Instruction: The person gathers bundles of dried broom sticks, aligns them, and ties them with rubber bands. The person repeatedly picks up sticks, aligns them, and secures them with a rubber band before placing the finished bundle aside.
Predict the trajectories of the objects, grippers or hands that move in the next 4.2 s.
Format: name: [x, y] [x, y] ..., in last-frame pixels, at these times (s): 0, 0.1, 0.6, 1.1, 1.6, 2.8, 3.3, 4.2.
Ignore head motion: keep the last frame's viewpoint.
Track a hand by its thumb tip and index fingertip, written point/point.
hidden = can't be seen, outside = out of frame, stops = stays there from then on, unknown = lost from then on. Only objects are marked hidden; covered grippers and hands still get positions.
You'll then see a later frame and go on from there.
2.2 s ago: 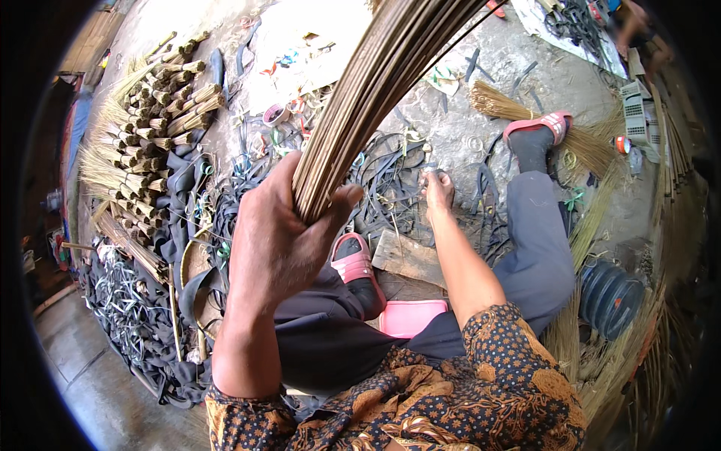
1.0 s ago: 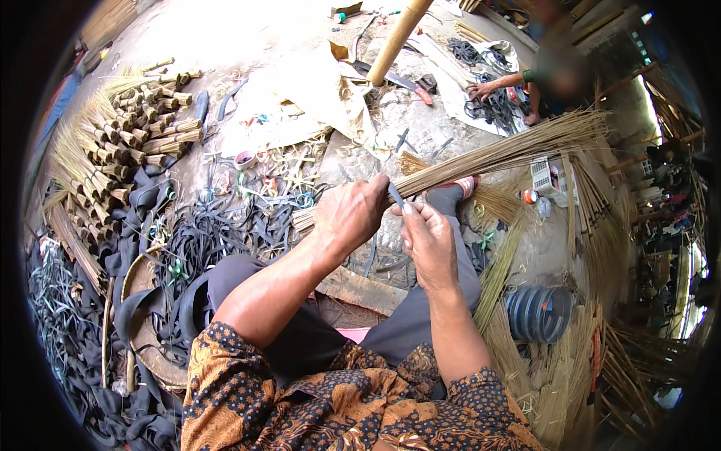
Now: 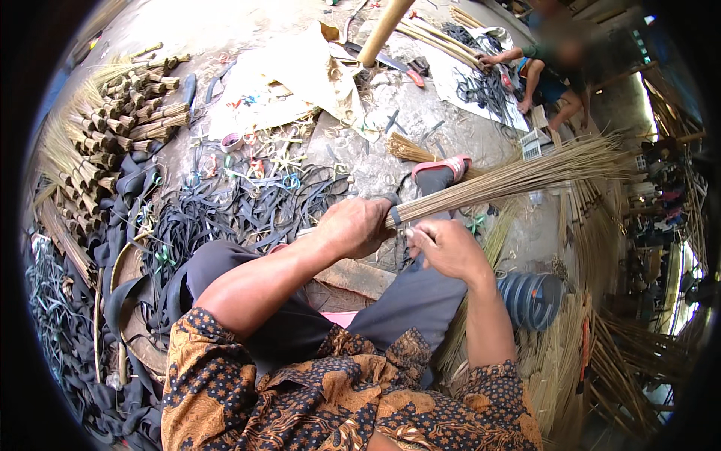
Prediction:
brown broom stick bundle: [467, 192] [465, 186] [440, 172] [466, 174] [463, 165] [460, 144] [497, 176] [467, 138]
black rubber strip: [394, 215] [388, 209] [383, 199] [394, 211] [395, 213] [393, 202] [404, 214] [401, 194]
left hand: [393, 235]/[382, 217] [385, 222]/[375, 210] [369, 205]/[365, 195] [383, 229]/[368, 211] [395, 245]/[393, 238] [390, 189]/[365, 190] [414, 225]/[404, 227] [406, 194]/[397, 196]
right hand: [412, 228]/[415, 227] [407, 213]/[406, 214] [394, 201]/[383, 207] [407, 231]/[399, 234] [404, 221]/[393, 212] [422, 259]/[420, 272] [429, 222]/[427, 211] [410, 212]/[421, 215]

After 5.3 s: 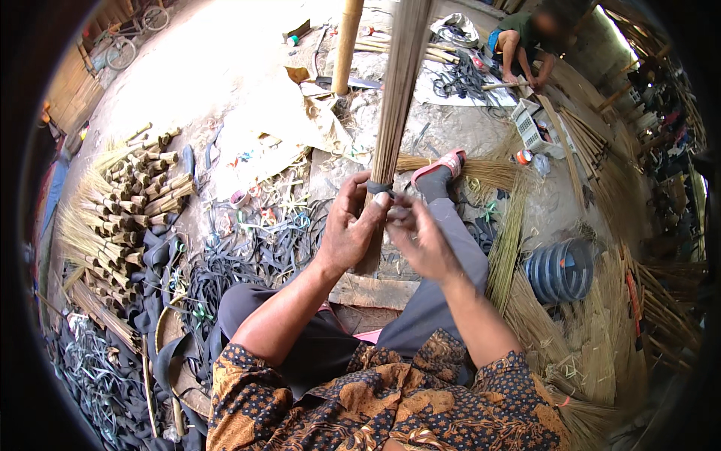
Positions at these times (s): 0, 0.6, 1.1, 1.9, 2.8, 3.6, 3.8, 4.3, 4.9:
brown broom stick bundle: [394, 113] [320, 117] [334, 118] [343, 179] hidden hidden hidden hidden hidden
black rubber strip: [380, 188] [387, 270] [389, 258] hidden hidden hidden hidden hidden hidden
left hand: [385, 197]/[380, 178] [396, 205]/[387, 205] [407, 182]/[401, 193] [372, 275]/[367, 274] [79, 229]/[85, 227] [343, 168]/[336, 169] [365, 168]/[357, 167] [360, 166]/[350, 167] [356, 177]/[345, 175]
right hand: [386, 226]/[394, 200] [376, 312]/[375, 306] [387, 317]/[381, 299] [457, 275]/[457, 271] [461, 266]/[461, 266] [546, 385]/[548, 385] [529, 446]/[529, 449] outside outside

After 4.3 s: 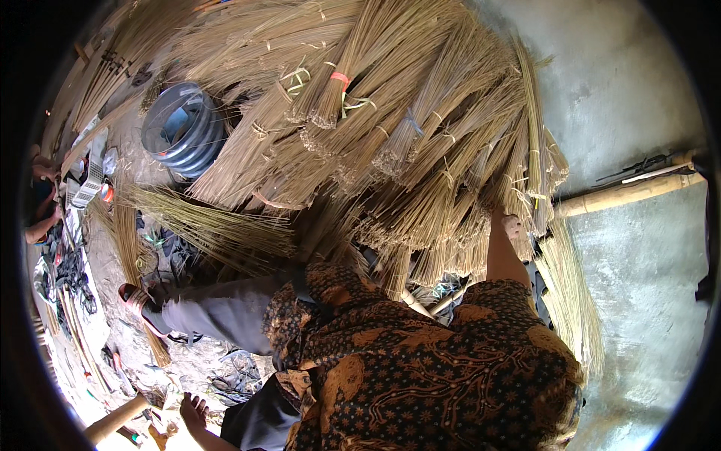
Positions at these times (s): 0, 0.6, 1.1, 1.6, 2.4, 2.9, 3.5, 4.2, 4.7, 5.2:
tan stick bundle with straw tie: hidden [506, 159] [511, 149] [457, 77] [450, 123] stops
yellow-green broom stick bundle: [534, 130] [534, 130] [534, 130] [534, 130] [534, 130] [534, 130] [534, 130] [534, 114] [512, 113] [496, 126]
left hand: [182, 391]/[188, 392] [191, 399]/[196, 401] [190, 393]/[195, 393] [190, 390]/[194, 388] [194, 396]/[199, 394] [197, 389]/[200, 390] [210, 381]/[212, 382] [225, 386]/[227, 385] [215, 386]/[217, 385] [210, 388]/[212, 388]
right hand: [498, 209]/[508, 212] [486, 187]/[499, 178] [504, 163]/[498, 169] [400, 139]/[415, 129] [444, 125]/[456, 125] [513, 184]/[514, 196] [535, 190]/[532, 194] [531, 180]/[533, 184] [506, 162]/[491, 170] [472, 133]/[482, 142]

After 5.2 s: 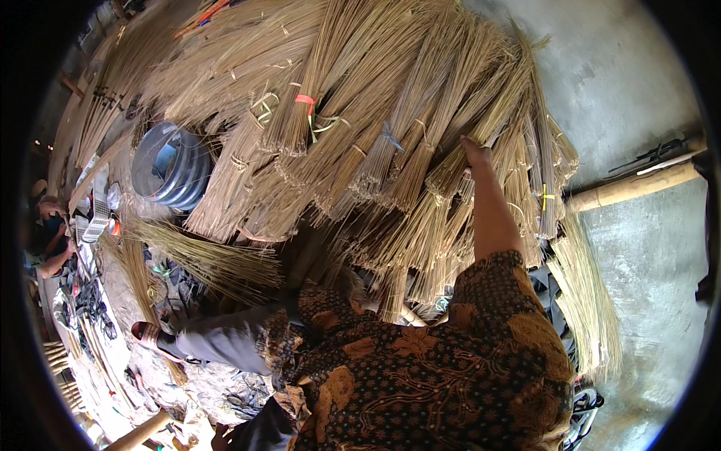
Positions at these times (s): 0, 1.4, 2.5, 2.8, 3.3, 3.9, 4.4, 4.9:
yellow-green broom stick bundle: [487, 126] [114, 367] [122, 383] [170, 382] outside [210, 404] stops
left hand: [224, 404]/[226, 403] [179, 409]/[168, 391] [210, 415]/[203, 412] [238, 449]/[234, 449] outside [252, 369]/[259, 369] [249, 378]/[255, 373] [253, 381]/[258, 376]
right hand: [465, 134]/[478, 141] [218, 360]/[205, 350] [164, 434]/[154, 424] [90, 298]/[97, 301] [180, 362]/[172, 352] [245, 387]/[251, 375] [244, 377]/[248, 370] [245, 375]/[251, 371]

